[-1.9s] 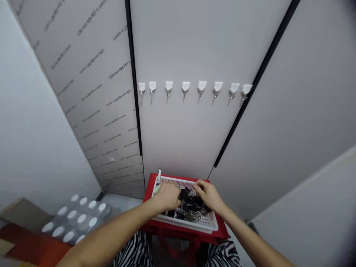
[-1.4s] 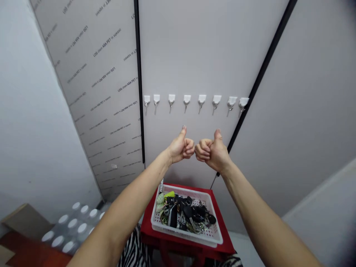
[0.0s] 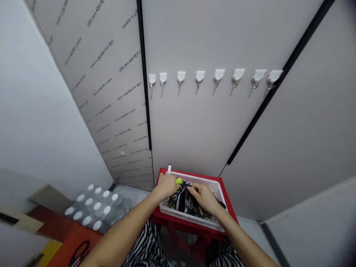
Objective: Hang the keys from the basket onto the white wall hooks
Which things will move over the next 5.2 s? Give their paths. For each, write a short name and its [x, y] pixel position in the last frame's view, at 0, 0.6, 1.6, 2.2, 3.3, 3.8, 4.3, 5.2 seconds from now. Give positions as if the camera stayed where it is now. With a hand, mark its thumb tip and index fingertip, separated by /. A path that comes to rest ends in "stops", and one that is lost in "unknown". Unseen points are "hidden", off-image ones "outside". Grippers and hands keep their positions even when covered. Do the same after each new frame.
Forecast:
key bunch with neon yellow fob and strap: [179, 181] [180, 181] [179, 163] [190, 164] [168, 165] [145, 115] [154, 125] [152, 125]
left hand: [180, 186]/[176, 183] [179, 179]/[177, 183] [176, 154]/[178, 153] [192, 161]/[196, 152] [169, 136]/[171, 142] [140, 89]/[145, 96] [151, 102]/[152, 107] [173, 193]/[179, 190]
right hand: [188, 187]/[192, 196] [189, 188]/[192, 196] [192, 180]/[194, 182] [190, 156]/[191, 158] [166, 129]/[169, 128] [144, 82]/[148, 86] [149, 96]/[150, 98] [184, 199]/[183, 196]

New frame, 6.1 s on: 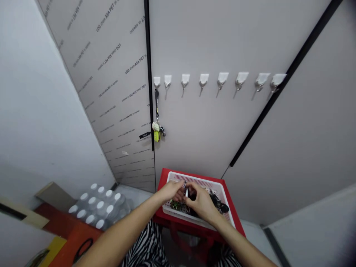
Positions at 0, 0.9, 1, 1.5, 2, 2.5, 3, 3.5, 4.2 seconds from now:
black car fob with leather strap: [186, 192] [181, 188] [179, 183] [166, 116] [165, 119] [166, 114] stops
left hand: [184, 180]/[186, 192] [192, 172]/[191, 180] [187, 163]/[188, 169] [165, 94]/[170, 98] [168, 102]/[170, 108] [167, 109]/[165, 109] [186, 184]/[191, 181] [181, 183]/[183, 184] [181, 189]/[182, 188]
right hand: [187, 198]/[185, 188] [188, 165]/[184, 171] [184, 155]/[185, 162] [164, 82]/[163, 93] [164, 94]/[165, 101] [188, 144]/[186, 144] [197, 186]/[193, 185] [187, 188]/[187, 190] [188, 193]/[185, 193]

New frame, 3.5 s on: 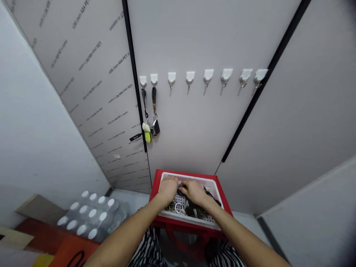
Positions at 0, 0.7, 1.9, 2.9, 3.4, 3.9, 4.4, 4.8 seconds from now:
keys with silver clip and large ring: [180, 186] [179, 189] [171, 107] stops
bunch of black-headed keys: hidden hidden hidden hidden hidden [195, 194] [194, 190] [185, 190]
left hand: [175, 183]/[177, 184] [174, 189]/[176, 188] [169, 109]/[170, 112] [181, 193]/[186, 190] [177, 185]/[180, 186] [179, 189]/[182, 188] [193, 196]/[197, 184] [186, 180]/[187, 181]
right hand: [180, 188]/[181, 190] [182, 193]/[179, 193] [166, 92]/[166, 99] [196, 193]/[193, 189] [208, 187]/[204, 185] [214, 204]/[212, 203] [202, 183]/[202, 183] [208, 183]/[205, 182]

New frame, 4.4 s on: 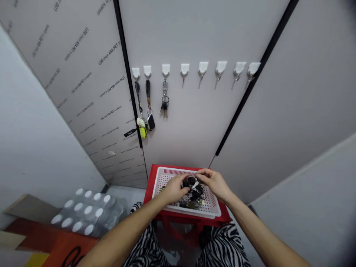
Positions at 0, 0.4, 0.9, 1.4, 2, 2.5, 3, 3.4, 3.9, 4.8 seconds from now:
bunch of black-headed keys: [189, 182] [180, 183] [178, 177] [180, 173] [185, 173] [184, 174] [181, 160] [183, 119] [183, 88] [182, 92]
left hand: [187, 189]/[191, 177] [181, 174]/[182, 174] [176, 162]/[177, 162] [165, 155]/[170, 159] [182, 171]/[181, 172] [180, 167]/[179, 168] [176, 163]/[175, 154] [181, 115]/[184, 114] [179, 85]/[178, 85] [171, 176]/[174, 174]
right hand: [196, 175]/[196, 176] [202, 176]/[199, 175] [183, 182]/[179, 181] [183, 168]/[185, 164] [188, 165]/[188, 163] [187, 175]/[184, 172] [186, 160]/[186, 163] [183, 108]/[184, 115] [186, 76]/[183, 82] [188, 187]/[185, 188]

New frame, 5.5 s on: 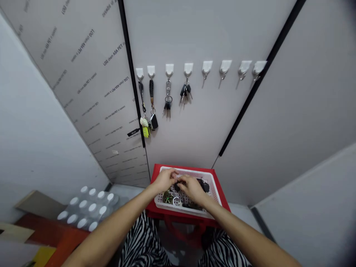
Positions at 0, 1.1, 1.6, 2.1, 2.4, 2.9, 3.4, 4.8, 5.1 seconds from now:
small bunch of black-headed keys: [177, 185] [205, 84] [202, 93] stops
black-headed keys on linked rings: [190, 181] [190, 181] [190, 181] [190, 181] [190, 180] [191, 175] [204, 151] [218, 93] [218, 93]
left hand: [176, 181]/[180, 176] [199, 89]/[204, 85] [191, 120]/[195, 116] [183, 180]/[186, 176] [183, 180]/[186, 178] [190, 170]/[195, 167] [199, 150]/[201, 148] [192, 188]/[198, 185] [194, 188]/[197, 187]
right hand: [179, 185]/[176, 183] [210, 73]/[208, 77] [212, 100]/[211, 98] [195, 187]/[192, 185] [195, 187]/[192, 186] [193, 173]/[190, 173] [208, 143]/[207, 147] [206, 192]/[202, 189] [202, 191]/[200, 189]

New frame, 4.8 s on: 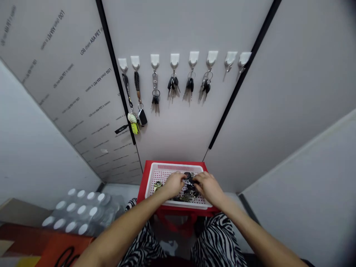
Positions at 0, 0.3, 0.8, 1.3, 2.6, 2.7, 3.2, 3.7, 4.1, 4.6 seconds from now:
black keys with silver carabiner: [190, 188] [188, 186] [188, 182] [203, 151] [219, 97] [219, 97] [216, 99] stops
large black keys on small ring: [189, 177] [189, 177] [189, 177] [189, 177] [189, 177] [189, 177] [189, 177] [191, 177] [192, 174] [195, 162]
left hand: [183, 183]/[188, 180] [184, 183]/[187, 181] [189, 171]/[190, 170] [201, 155]/[203, 152] [208, 120]/[210, 113] [199, 135]/[201, 129] [187, 174]/[191, 171] [185, 177]/[188, 176] [185, 174]/[189, 173] [188, 159]/[194, 157]
right hand: [195, 186]/[192, 183] [192, 185]/[190, 184] [191, 177]/[188, 176] [204, 142]/[201, 146] [226, 88]/[223, 89] [223, 102]/[221, 101] [197, 173]/[194, 172] [199, 178]/[196, 177] [199, 173]/[193, 168] [195, 163]/[192, 164]

